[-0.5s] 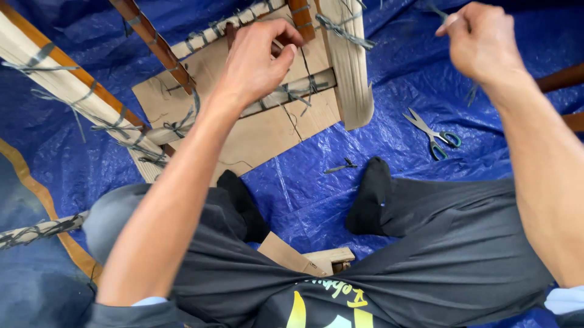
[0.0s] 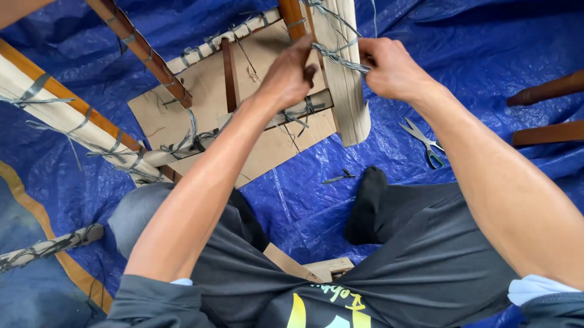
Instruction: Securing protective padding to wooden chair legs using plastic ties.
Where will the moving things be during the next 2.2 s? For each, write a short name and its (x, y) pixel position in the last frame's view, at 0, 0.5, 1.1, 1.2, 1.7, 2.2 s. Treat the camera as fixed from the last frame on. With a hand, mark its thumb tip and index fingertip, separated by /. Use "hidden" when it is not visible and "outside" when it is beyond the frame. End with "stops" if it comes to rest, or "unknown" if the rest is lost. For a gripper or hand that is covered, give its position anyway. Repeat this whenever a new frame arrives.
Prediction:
grey plastic tie strip: (365, 62) (364, 80) (363, 96) (360, 96) (333, 101) (326, 93)
left hand: (315, 65)/(320, 36) (303, 77)/(300, 76) (310, 108)/(312, 106) (309, 112)/(312, 109) (316, 110)/(315, 109) (321, 110)/(315, 110)
right hand: (373, 69)/(354, 55) (370, 84)/(375, 84) (370, 101)/(374, 99) (371, 103)/(371, 100) (341, 109)/(347, 102) (341, 98)/(340, 80)

